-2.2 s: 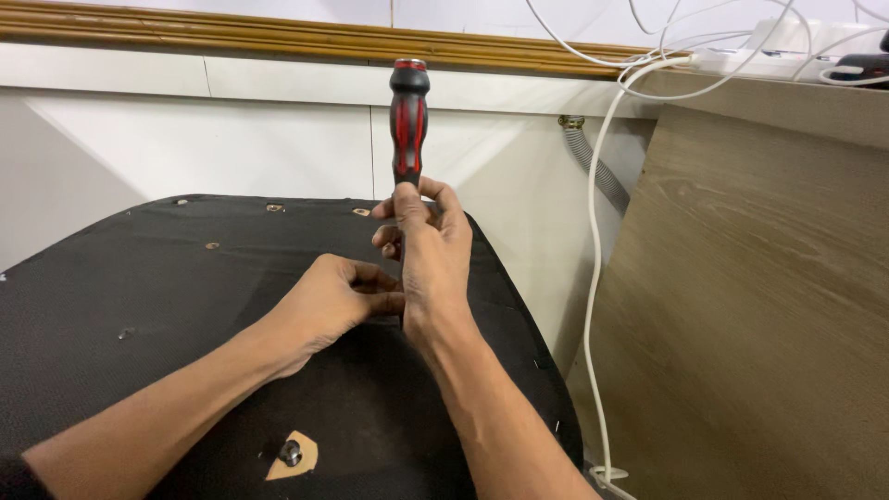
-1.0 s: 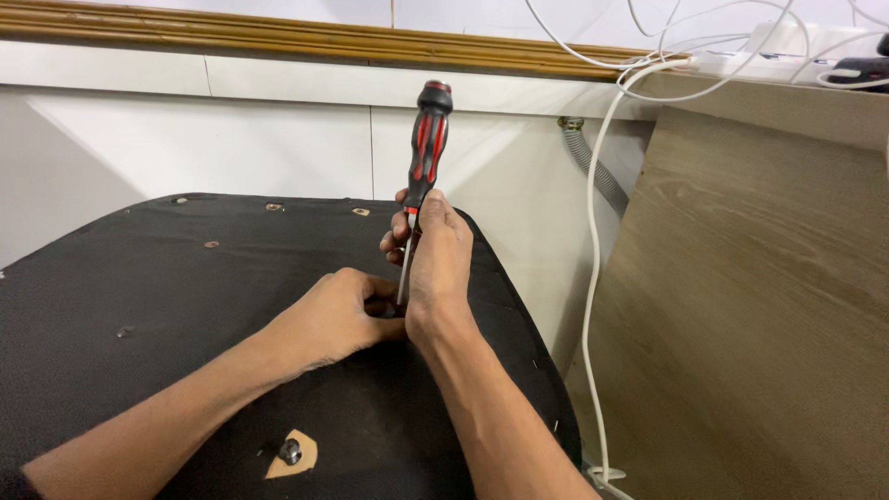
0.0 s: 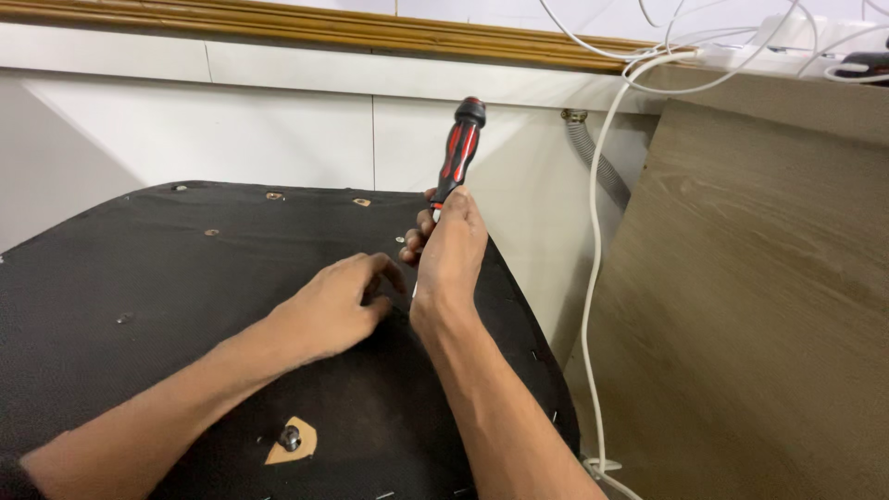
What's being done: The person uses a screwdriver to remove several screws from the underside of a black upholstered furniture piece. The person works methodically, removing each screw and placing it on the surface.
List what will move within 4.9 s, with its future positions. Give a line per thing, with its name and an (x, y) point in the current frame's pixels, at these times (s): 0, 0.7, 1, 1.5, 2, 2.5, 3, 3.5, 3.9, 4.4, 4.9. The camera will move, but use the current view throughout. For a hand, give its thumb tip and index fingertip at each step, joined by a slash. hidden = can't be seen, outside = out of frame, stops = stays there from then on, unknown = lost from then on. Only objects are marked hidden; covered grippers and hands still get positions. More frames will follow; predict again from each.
red and black screwdriver: (443, 197) (420, 245) (410, 238) (379, 266) (362, 259) (343, 252) (350, 254) (363, 259) stops
left hand: (388, 301)/(395, 287) (372, 258)/(390, 240) (373, 257)/(387, 237) (366, 253)/(382, 222) (373, 270)/(355, 204) (375, 293)/(389, 260) (373, 297)/(389, 259) (382, 302)/(387, 252) (384, 277)/(397, 263) (380, 277)/(384, 255) (372, 283)/(387, 276)
right hand: (463, 191)/(426, 200) (418, 227)/(402, 251) (396, 238)/(391, 257) (391, 281)/(383, 253) (373, 248)/(375, 259) (387, 278)/(380, 263) (404, 290)/(391, 267) (416, 300)/(419, 299) (416, 291)/(430, 283) (421, 297)/(425, 282) (391, 294)/(405, 292)

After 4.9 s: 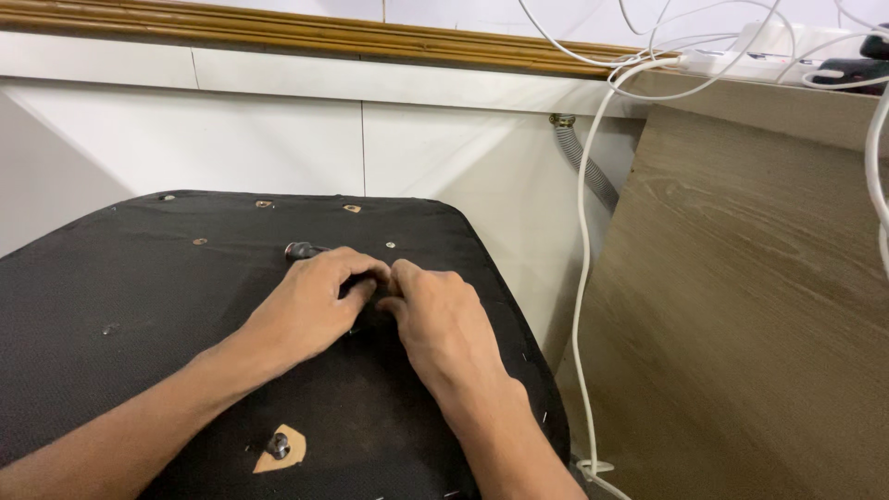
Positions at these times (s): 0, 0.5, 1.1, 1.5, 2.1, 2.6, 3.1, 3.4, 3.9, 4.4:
left hand: (368, 287)/(383, 280) (394, 311)/(391, 302) (375, 317)/(388, 310) (398, 311)/(396, 304) (394, 314)/(396, 305) (375, 315)/(389, 308) (386, 311)/(393, 306) (401, 313)/(401, 308) (392, 314)/(402, 303) (383, 317)/(392, 299)

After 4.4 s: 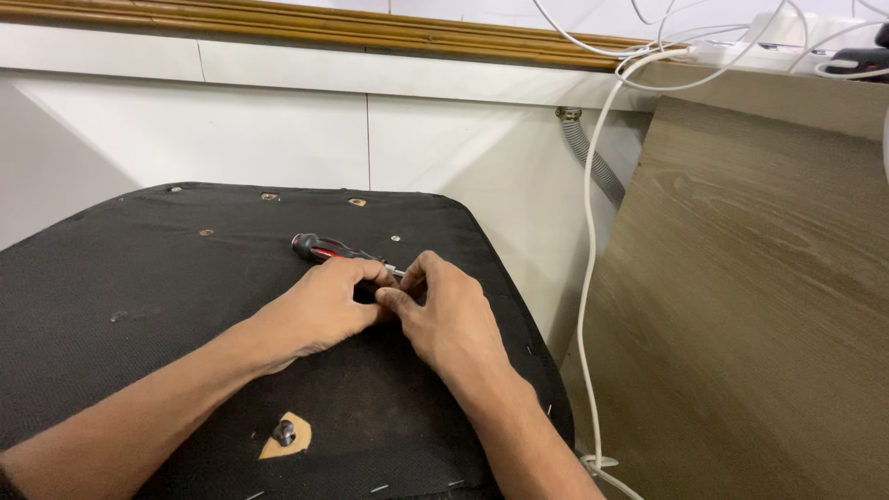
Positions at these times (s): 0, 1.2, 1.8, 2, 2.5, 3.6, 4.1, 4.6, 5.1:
red and black screwdriver: (365, 260) (365, 260) (365, 260) (365, 260) (373, 260) (421, 181) (419, 180) (386, 184) (415, 184)
left hand: (387, 311)/(396, 293) (411, 304)/(401, 306) (404, 310)/(408, 299) (407, 308)/(405, 302) (402, 311)/(412, 304) (373, 293)/(397, 291) (402, 289)/(401, 272) (397, 285)/(410, 279) (404, 276)/(417, 283)
right hand: (387, 295)/(410, 295) (392, 289)/(408, 291) (390, 291)/(411, 296) (401, 278)/(418, 288) (426, 280)/(428, 278) (406, 234)/(396, 231) (398, 242)/(397, 235) (389, 238)/(377, 234) (397, 233)/(391, 229)

